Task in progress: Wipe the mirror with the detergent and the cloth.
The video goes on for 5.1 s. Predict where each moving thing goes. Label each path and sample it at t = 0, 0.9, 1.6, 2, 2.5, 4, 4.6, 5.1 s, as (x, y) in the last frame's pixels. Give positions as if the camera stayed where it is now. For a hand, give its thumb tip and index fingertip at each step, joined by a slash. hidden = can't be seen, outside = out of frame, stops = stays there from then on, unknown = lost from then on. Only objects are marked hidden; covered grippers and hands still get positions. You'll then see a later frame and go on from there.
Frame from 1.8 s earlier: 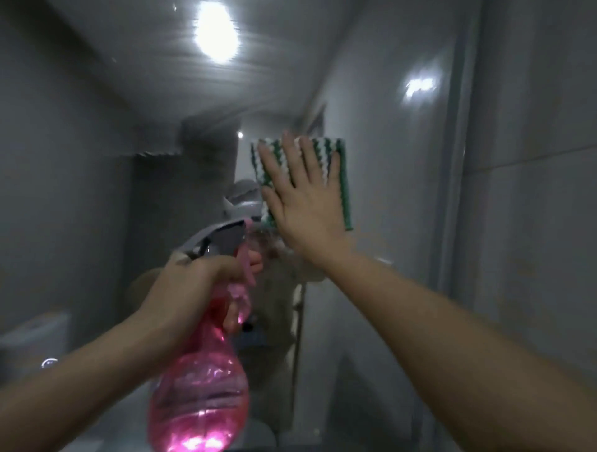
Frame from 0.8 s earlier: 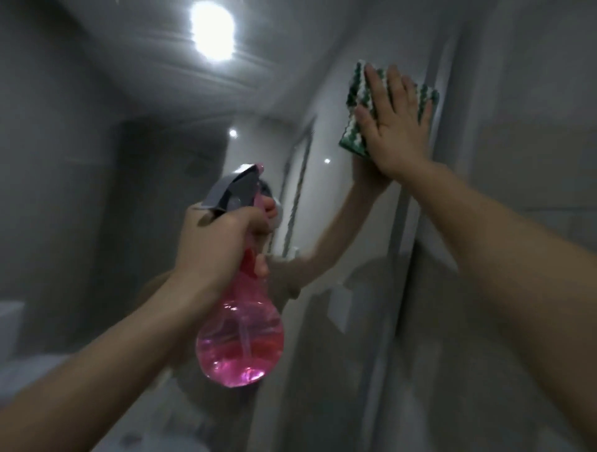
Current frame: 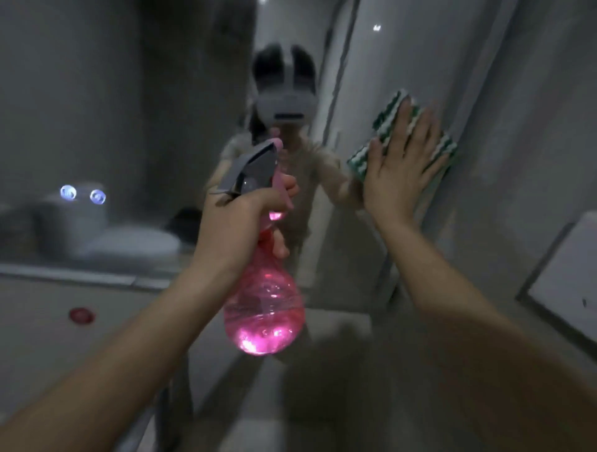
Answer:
pink spray bottle: (262, 266) (1, 399) outside outside (102, 328) (51, 88) outside (29, 101)
green and white zigzag cloth: (403, 152) (175, 258) outside (142, 251) (267, 195) outside outside outside
left hand: (288, 204)/(291, 181) (39, 333)/(50, 321) outside outside (123, 255)/(118, 260) outside outside unknown
right hand: (375, 139)/(406, 110) (148, 259)/(152, 227) outside (152, 263)/(102, 238) (246, 196)/(243, 158) outside outside outside

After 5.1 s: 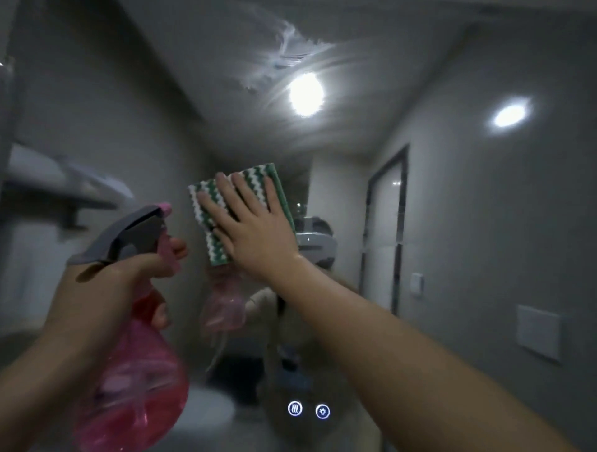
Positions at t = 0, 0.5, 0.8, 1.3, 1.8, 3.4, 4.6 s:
pink spray bottle: (351, 351) (402, 409) (419, 451) outside (191, 420) (305, 132) outside
green and white zigzag cloth: (243, 213) (490, 254) (538, 275) (250, 305) (280, 247) (443, 40) (99, 48)
right hand: (223, 228)/(215, 201) (470, 255)/(462, 224) (506, 269)/(505, 233) (227, 317)/(217, 278) (262, 263)/(247, 233) (419, 27)/outside (50, 46)/(40, 12)

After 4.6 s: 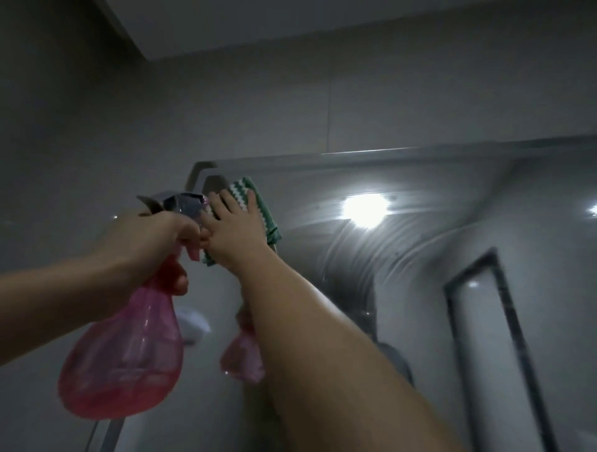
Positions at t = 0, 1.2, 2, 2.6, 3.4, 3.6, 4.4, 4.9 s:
pink spray bottle: (142, 312) outside hidden outside hidden hidden (28, 415) outside
green and white zigzag cloth: (238, 222) outside outside (312, 338) outside outside (249, 236) (195, 224)
left hand: (198, 244)/(195, 251) (566, 437)/(579, 417) outside outside unknown
right hand: (203, 228)/(198, 202) outside/(574, 385) outside (273, 352)/(265, 307) outside outside (218, 235)/(222, 204) (166, 226)/(166, 200)

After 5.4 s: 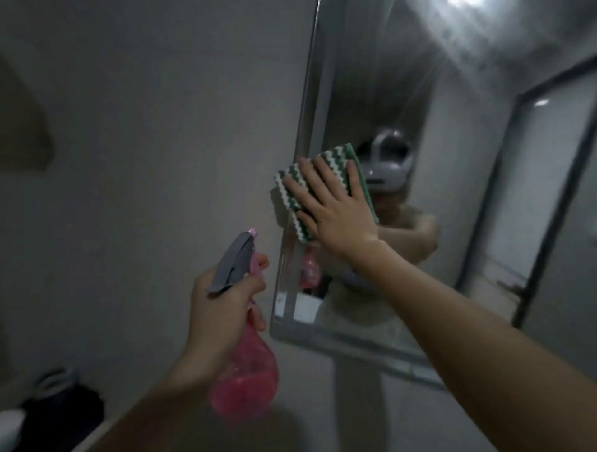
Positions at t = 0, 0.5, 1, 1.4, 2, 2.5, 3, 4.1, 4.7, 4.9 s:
pink spray bottle: (244, 340) (269, 437) (269, 387) (259, 429) outside outside outside outside outside outside
green and white zigzag cloth: (326, 194) (301, 313) (308, 274) (312, 298) (445, 352) outside (588, 391) outside outside outside
left hand: (262, 277)/(270, 274) (270, 388)/(274, 364) (280, 337)/(284, 330) (266, 374)/(263, 349) (428, 426)/(422, 389) outside outside outside outside outside
right hand: (302, 210)/(293, 179) (280, 321)/(272, 292) (291, 286)/(276, 260) (292, 309)/(285, 281) (431, 358)/(416, 337) outside (549, 392)/(550, 364) outside outside outside

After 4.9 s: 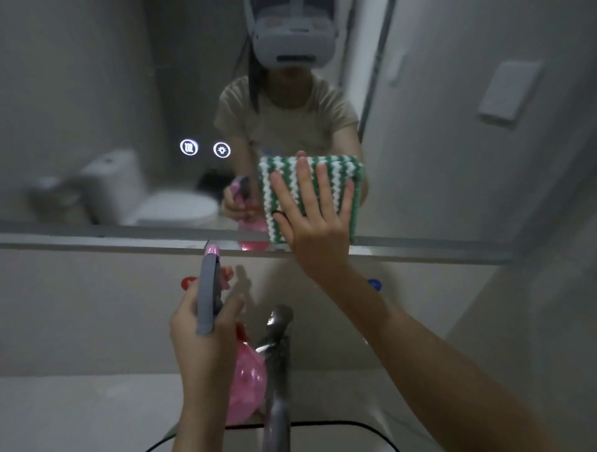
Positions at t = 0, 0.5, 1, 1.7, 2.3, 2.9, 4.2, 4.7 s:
pink spray bottle: (233, 352) (433, 355) (399, 348) (220, 372) (448, 350) (263, 359) (477, 246) (298, 200)
green and white zigzag cloth: (311, 201) (474, 228) (497, 196) (280, 151) (540, 200) (424, 124) outside outside
left hand: (238, 293)/(236, 288) (435, 301)/(426, 286) (396, 291)/(407, 288) (221, 301)/(223, 280) (451, 286)/(455, 280) (282, 280)/(271, 266) (491, 153)/(509, 168) (352, 90)/(358, 59)
right hand: (276, 198)/(280, 166) (447, 233)/(450, 209) (474, 182)/(510, 160) (252, 164)/(242, 125) (501, 199)/(528, 164) (381, 108)/(424, 63) (567, 88)/outside outside

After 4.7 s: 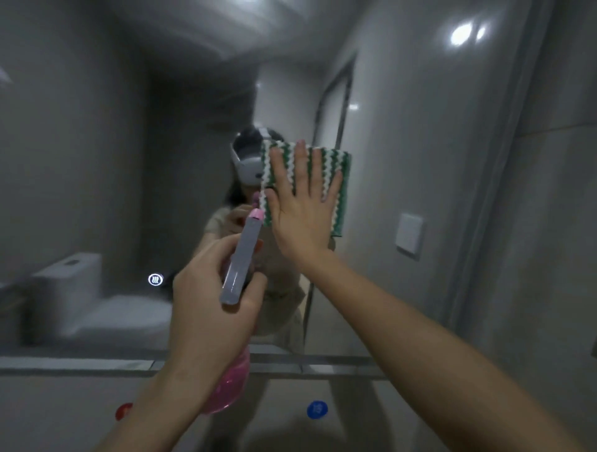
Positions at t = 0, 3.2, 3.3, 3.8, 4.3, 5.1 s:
pink spray bottle: (227, 340) (132, 104) (162, 97) (302, 79) (221, 42) (345, 38)
green and white zigzag cloth: (304, 188) outside outside (504, 66) outside outside
left hand: (265, 271)/(270, 253) (177, 35)/(171, 31) (207, 23)/(203, 22) (338, 7)/outside outside outside
right hand: (271, 185)/(281, 148) outside outside (482, 43)/(498, 5) outside outside

